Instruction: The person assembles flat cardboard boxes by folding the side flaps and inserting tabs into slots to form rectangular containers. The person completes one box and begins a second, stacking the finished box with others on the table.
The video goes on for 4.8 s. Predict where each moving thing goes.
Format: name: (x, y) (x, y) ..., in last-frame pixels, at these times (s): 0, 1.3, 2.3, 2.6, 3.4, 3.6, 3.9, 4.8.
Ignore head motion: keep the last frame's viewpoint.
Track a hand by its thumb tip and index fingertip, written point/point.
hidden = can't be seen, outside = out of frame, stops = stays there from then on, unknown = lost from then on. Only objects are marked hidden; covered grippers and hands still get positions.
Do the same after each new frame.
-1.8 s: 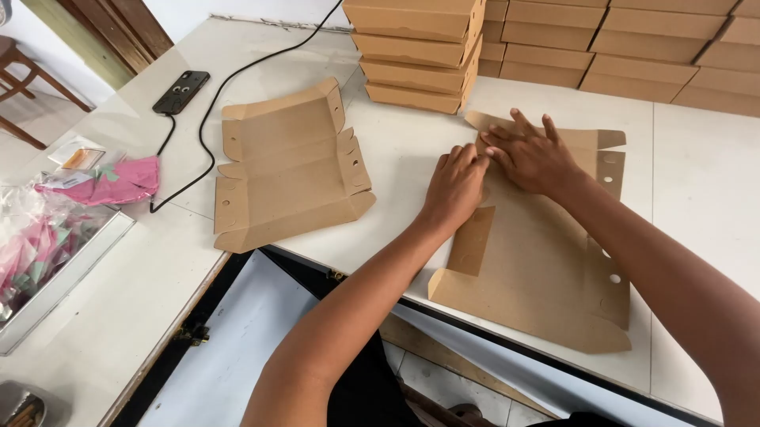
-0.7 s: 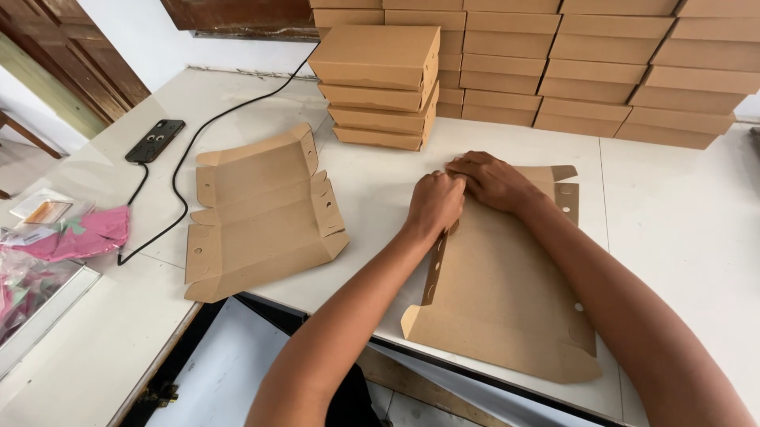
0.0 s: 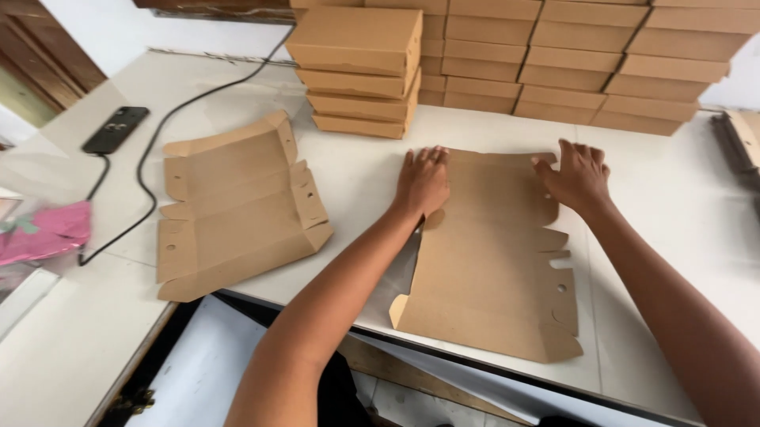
brown cardboard fold-up box: (489, 249) (505, 250) (500, 250) (494, 244) (481, 241) (480, 240) (478, 241) (463, 229)
left hand: (442, 171)/(448, 152) (516, 176)/(520, 162) (521, 180)/(518, 164) (513, 176)/(509, 155) (508, 200)/(511, 196) (509, 212)/(502, 197) (501, 211)/(495, 197) (490, 206)/(487, 185)
right hand: (536, 166)/(560, 143) (540, 178)/(553, 161) (531, 202)/(533, 192) (547, 230)/(525, 225) (522, 220)/(516, 212) (527, 229)/(516, 215) (541, 244)/(527, 240) (504, 251)/(508, 216)

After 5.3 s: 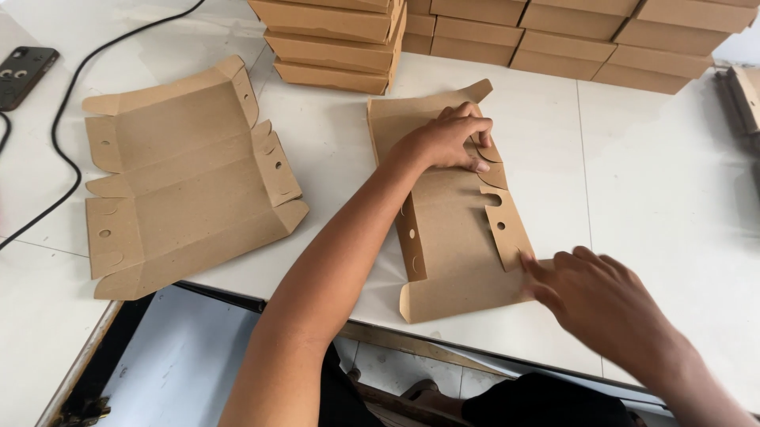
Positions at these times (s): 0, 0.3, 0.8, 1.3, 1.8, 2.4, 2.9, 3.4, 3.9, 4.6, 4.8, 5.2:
brown cardboard fold-up box: (454, 202) (461, 202) (462, 203) (463, 204) (464, 216) (463, 226) (462, 217) (445, 205) (432, 211) (426, 212) (426, 211) (435, 188)
left hand: (483, 171)/(481, 152) (483, 170)/(480, 151) (481, 170)/(479, 152) (479, 167)/(479, 152) (353, 313)/(357, 298) (419, 296)/(407, 300) (386, 275)/(389, 283) (395, 276)/(403, 285) (389, 270)/(398, 288) (402, 282)/(397, 301) (394, 275)/(388, 293) (477, 299)/(446, 284)
right hand: (530, 282)/(525, 267) (568, 293)/(599, 257) (530, 314)/(528, 272) (549, 346)/(549, 297) (586, 322)/(607, 234) (420, 339)/(437, 289) (421, 311)/(440, 311) (421, 260)/(415, 255) (427, 273)/(410, 259) (412, 283)/(403, 275) (403, 277)/(407, 268) (551, 240)/(550, 235)

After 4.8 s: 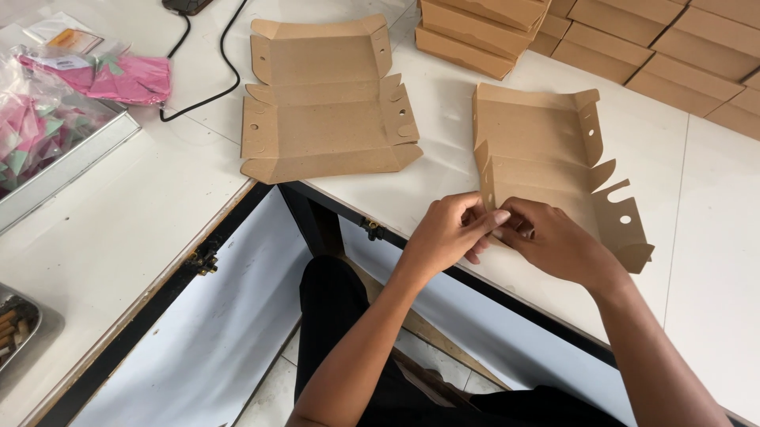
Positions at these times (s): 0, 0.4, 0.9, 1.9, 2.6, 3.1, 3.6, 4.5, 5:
brown cardboard fold-up box: (546, 173) (538, 169) (517, 163) (520, 164) (526, 167) (522, 164) (512, 175) (525, 158) (552, 174)
left hand: (508, 215)/(491, 234) (592, 245)/(558, 231) (563, 229)/(561, 222) (541, 234)/(555, 228) (547, 243)/(564, 233) (547, 243)/(569, 237) (537, 207)/(528, 204) (443, 190)/(440, 182) (458, 182)/(458, 186)
right hand: (495, 233)/(496, 229) (641, 241)/(636, 238) (560, 242)/(559, 222) (543, 242)/(571, 246) (545, 249)/(563, 252) (539, 247)/(556, 244) (588, 250)/(591, 224) (457, 169)/(454, 170) (466, 200)/(459, 188)

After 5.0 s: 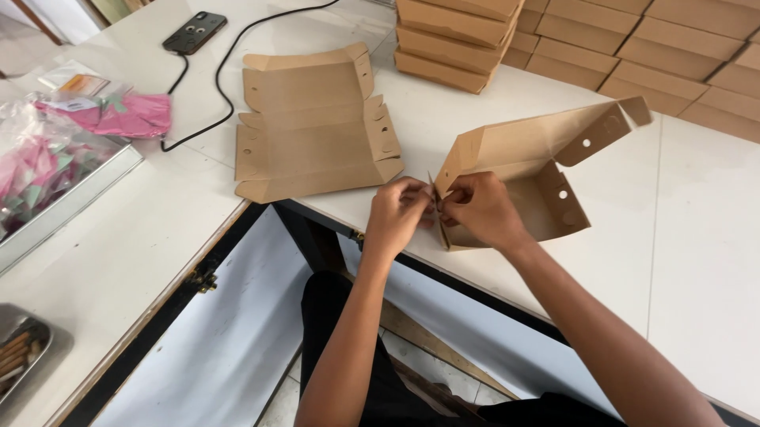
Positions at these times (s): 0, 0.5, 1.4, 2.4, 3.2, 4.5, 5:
brown cardboard fold-up box: (522, 178) (522, 178) (515, 189) (522, 190) (519, 193) (517, 195) (513, 197)
left hand: (433, 191)/(435, 194) (431, 188)/(435, 191) (432, 192)/(438, 193) (435, 198)/(434, 205) (437, 185)/(434, 199) (443, 198)/(434, 212) (457, 220)/(439, 172)
right hand: (446, 208)/(439, 197) (449, 202)/(442, 191) (444, 195)/(437, 187) (450, 190)/(452, 186) (465, 202)/(465, 198) (472, 207)/(469, 203) (451, 196)/(450, 191)

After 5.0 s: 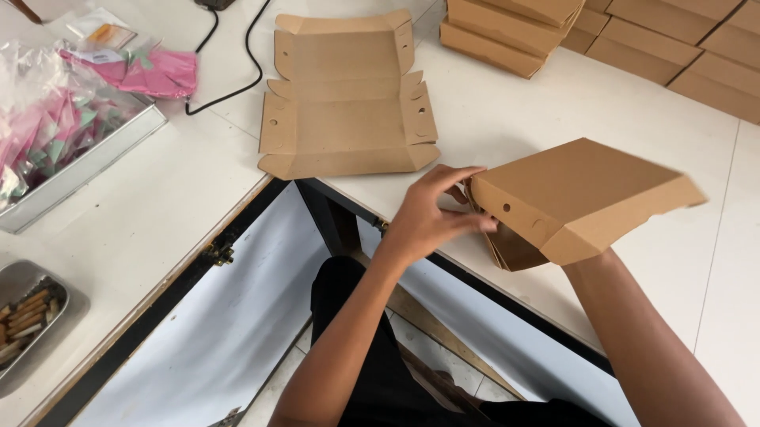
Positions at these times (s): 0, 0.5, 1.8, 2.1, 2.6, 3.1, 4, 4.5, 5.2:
brown cardboard fold-up box: (564, 204) (576, 166) (528, 131) (518, 123) (516, 173) (546, 178) (536, 173) (531, 174) (530, 177)
left hand: (501, 226)/(484, 168) (480, 185)/(487, 170) (604, 160)/(566, 163) (578, 146)/(560, 151) (557, 184)/(553, 196) (647, 180)/(618, 158) (625, 150)/(641, 127) (641, 159)/(663, 136) (632, 165)/(635, 138)
right hand: (490, 194)/(489, 188) (490, 190)/(488, 183) (573, 185)/(571, 174) (568, 191)/(564, 162) (569, 176)/(560, 167) (626, 160)/(646, 142) (627, 164)/(662, 159) (620, 176)/(642, 151) (628, 176)/(659, 164)

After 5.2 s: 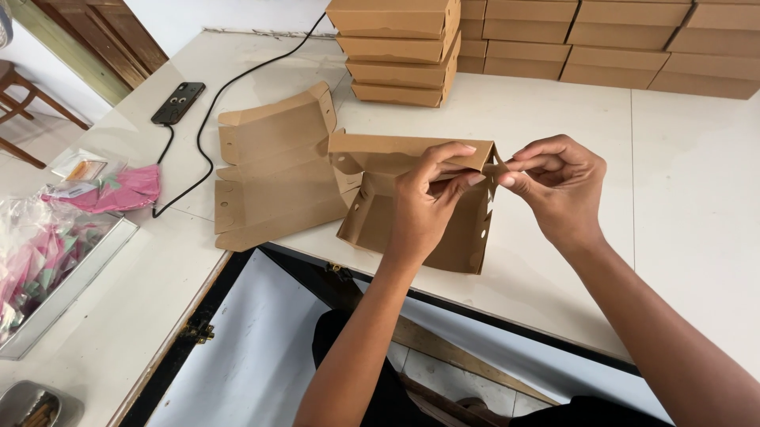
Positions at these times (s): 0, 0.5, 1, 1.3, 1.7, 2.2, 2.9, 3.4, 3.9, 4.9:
brown cardboard fold-up box: (416, 199) (415, 199) (429, 200) (432, 202) (443, 220) (446, 226) (452, 221) (462, 201) (459, 204) (468, 204)
left hand: (482, 170)/(472, 149) (485, 176)/(477, 159) (439, 202)/(456, 181) (353, 161)/(353, 145) (363, 193)/(359, 181) (362, 202)/(366, 195) (363, 195)/(362, 201) (388, 201)/(385, 199) (404, 206)/(390, 208) (385, 181)/(379, 184)
right hand: (498, 176)/(518, 160) (486, 186)/(508, 160) (509, 176)/(509, 141) (534, 162)/(514, 135) (370, 188)/(390, 183) (379, 193)/(392, 205) (382, 202)/(376, 204) (424, 195)/(424, 197) (425, 197)/(425, 194) (412, 179)/(406, 180)

